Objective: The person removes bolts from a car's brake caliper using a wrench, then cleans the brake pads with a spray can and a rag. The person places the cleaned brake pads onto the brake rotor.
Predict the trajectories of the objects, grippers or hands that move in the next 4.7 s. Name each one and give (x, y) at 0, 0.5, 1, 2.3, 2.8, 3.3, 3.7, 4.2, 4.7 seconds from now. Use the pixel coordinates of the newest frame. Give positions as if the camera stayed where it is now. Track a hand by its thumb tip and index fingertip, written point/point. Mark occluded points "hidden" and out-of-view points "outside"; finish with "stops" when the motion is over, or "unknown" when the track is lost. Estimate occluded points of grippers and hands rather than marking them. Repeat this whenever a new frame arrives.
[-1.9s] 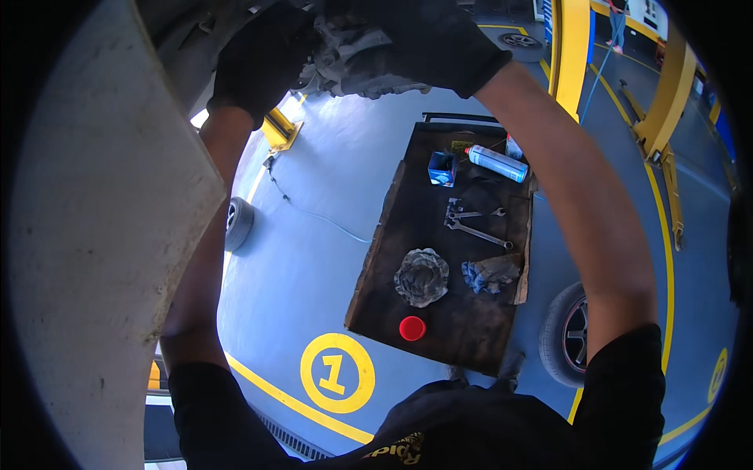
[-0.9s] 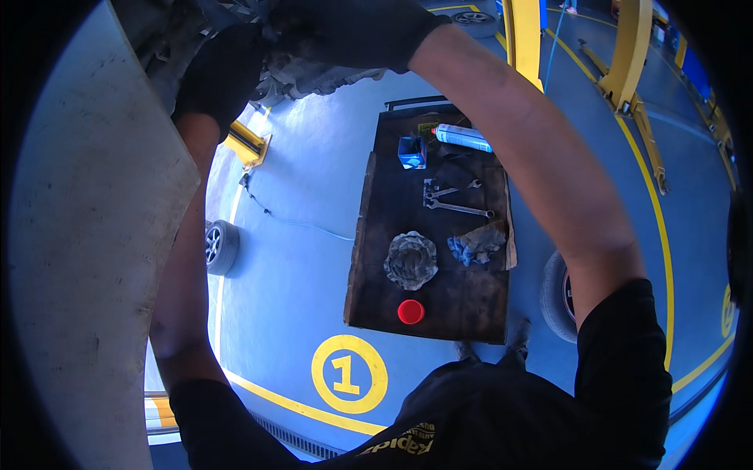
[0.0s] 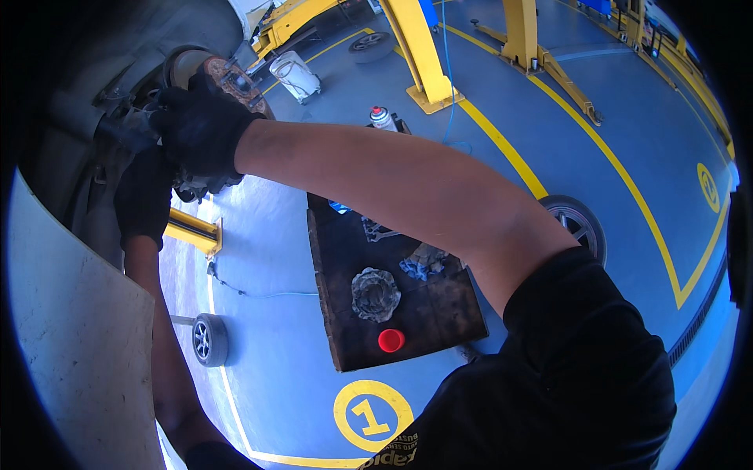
long silver combination wrench: (381, 235) (381, 235) (381, 235) (381, 235) (381, 235) (409, 234) (410, 246) (354, 312) (377, 269)
shorter silver combination wrench: hidden hidden hidden hidden (388, 233) (414, 220) (445, 226) (373, 268) (350, 257)
left hand: (165, 166)/(160, 156) (159, 163)/(158, 149) (160, 169)/(158, 155) (123, 227)/(115, 226) (396, 283)/(395, 278) (387, 224)/(384, 240) (388, 225)/(386, 231) (359, 287)/(357, 272) (357, 254)/(360, 241)
right hand: (162, 152)/(159, 132) (162, 161)/(158, 141) (165, 156)/(163, 146) (166, 151)/(153, 136) (375, 219)/(372, 213) (405, 211)/(400, 209) (432, 218)/(435, 223) (355, 268)/(358, 271) (407, 272)/(393, 269)

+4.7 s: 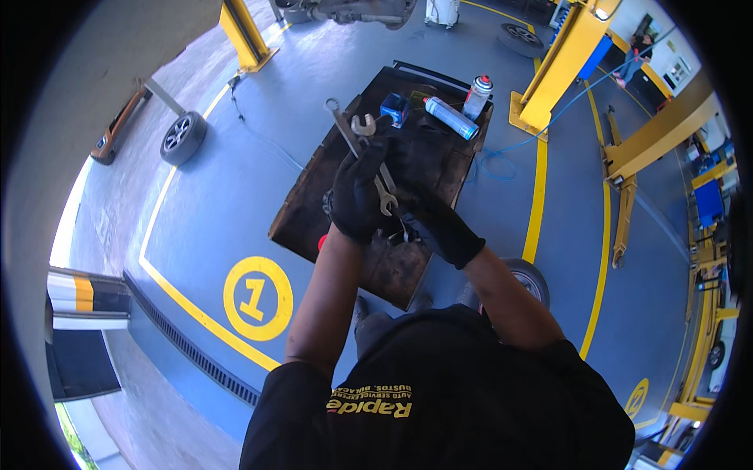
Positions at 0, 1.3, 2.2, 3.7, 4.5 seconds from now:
long silver combination wrench: (387, 179) (414, 213) (405, 210) hidden outside
shorter silver combination wrench: (362, 156) (430, 175) (419, 171) (513, 22) outside
left hand: (382, 155)/(391, 150) (414, 233)/(415, 227) (377, 173)/(382, 160) outside outside
right hand: (401, 203)/(393, 192) (410, 188)/(405, 183) (396, 185)/(389, 186) outside outside

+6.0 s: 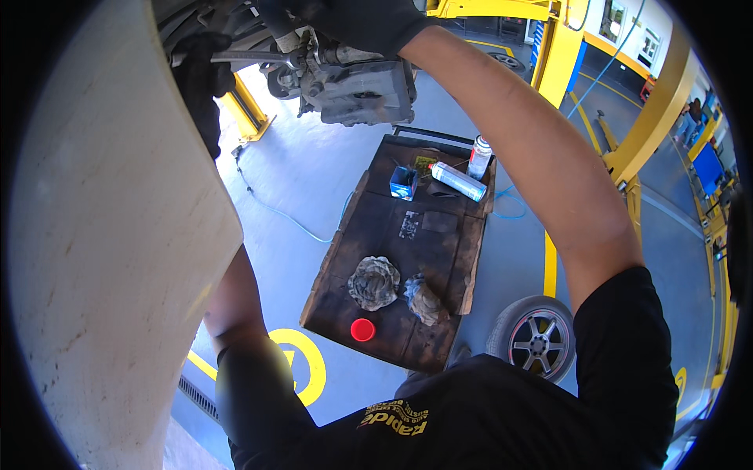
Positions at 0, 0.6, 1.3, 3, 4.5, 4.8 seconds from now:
long silver combination wrench: (235, 56) (287, 106) (249, 25) (268, 18) (237, 86) (261, 25)
left hand: (213, 66)/(218, 39) (287, 129)/(287, 109) (225, 8)/(230, 5) outside (222, 89)/(233, 79) (235, 25)/outside

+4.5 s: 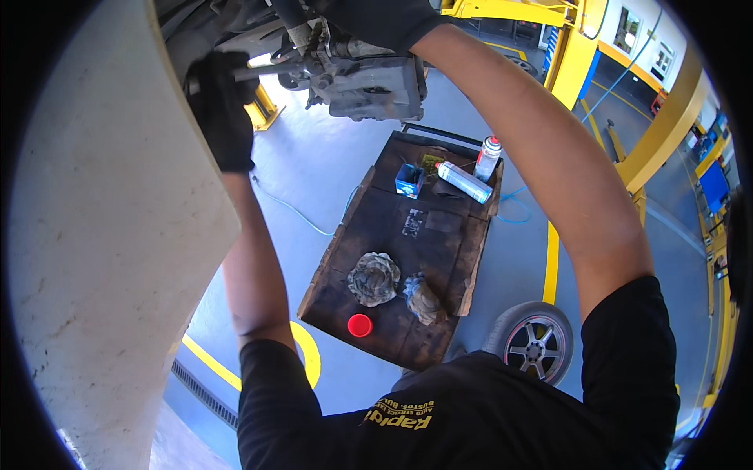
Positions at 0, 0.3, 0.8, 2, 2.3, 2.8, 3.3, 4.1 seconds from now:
long silver combination wrench: (245, 73) (272, 13) (290, 11) (294, 110) (227, 95) (244, 129) (257, 155) (287, 62)
left hand: (229, 75)/(241, 65) (245, 12)/outside outside (275, 142)/(281, 118) (200, 101)/(209, 77) (291, 73)/(285, 90) (301, 81)/(298, 89) (304, 54)/(296, 38)

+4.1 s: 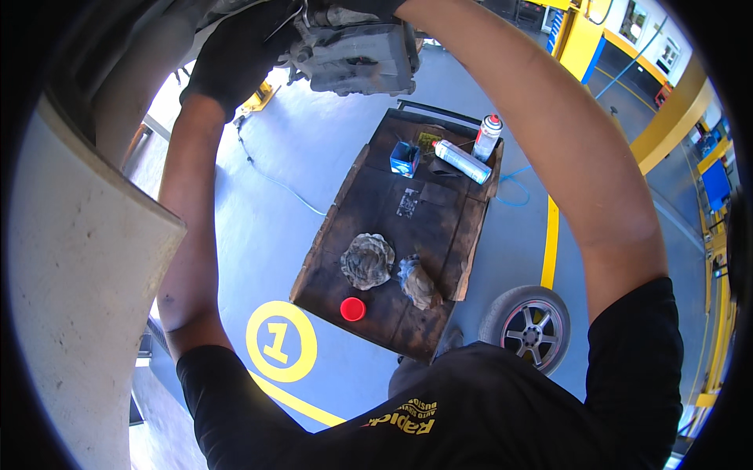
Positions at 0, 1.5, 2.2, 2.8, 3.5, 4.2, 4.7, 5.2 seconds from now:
long silver combination wrench: (268, 40) (260, 194) (275, 12) (222, 44) (246, 94) hidden hidden hidden
left hand: (286, 30)/(279, 15) (279, 187)/(292, 186) outside outside (254, 77)/(257, 60) outside outside outside

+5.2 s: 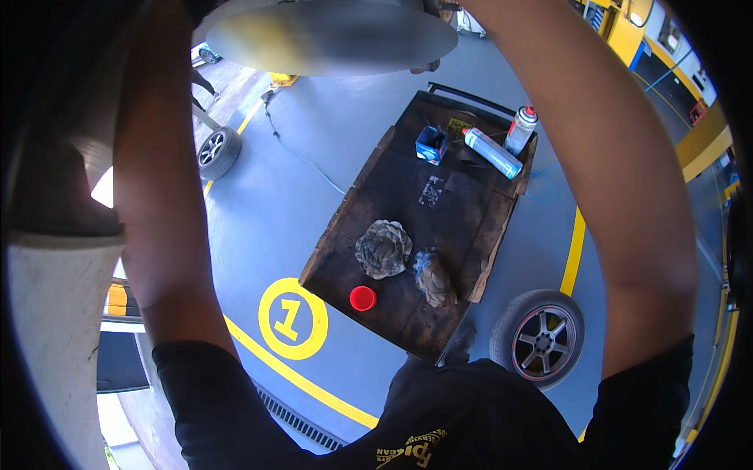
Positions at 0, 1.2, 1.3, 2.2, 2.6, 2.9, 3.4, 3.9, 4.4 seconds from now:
long silver combination wrench: hidden outside outside (232, 53) (237, 50) outside outside outside (266, 57)
left hand: outside outside outside (208, 71)/(232, 47) (218, 91)/(236, 56) outside outside outside (265, 56)/(268, 39)

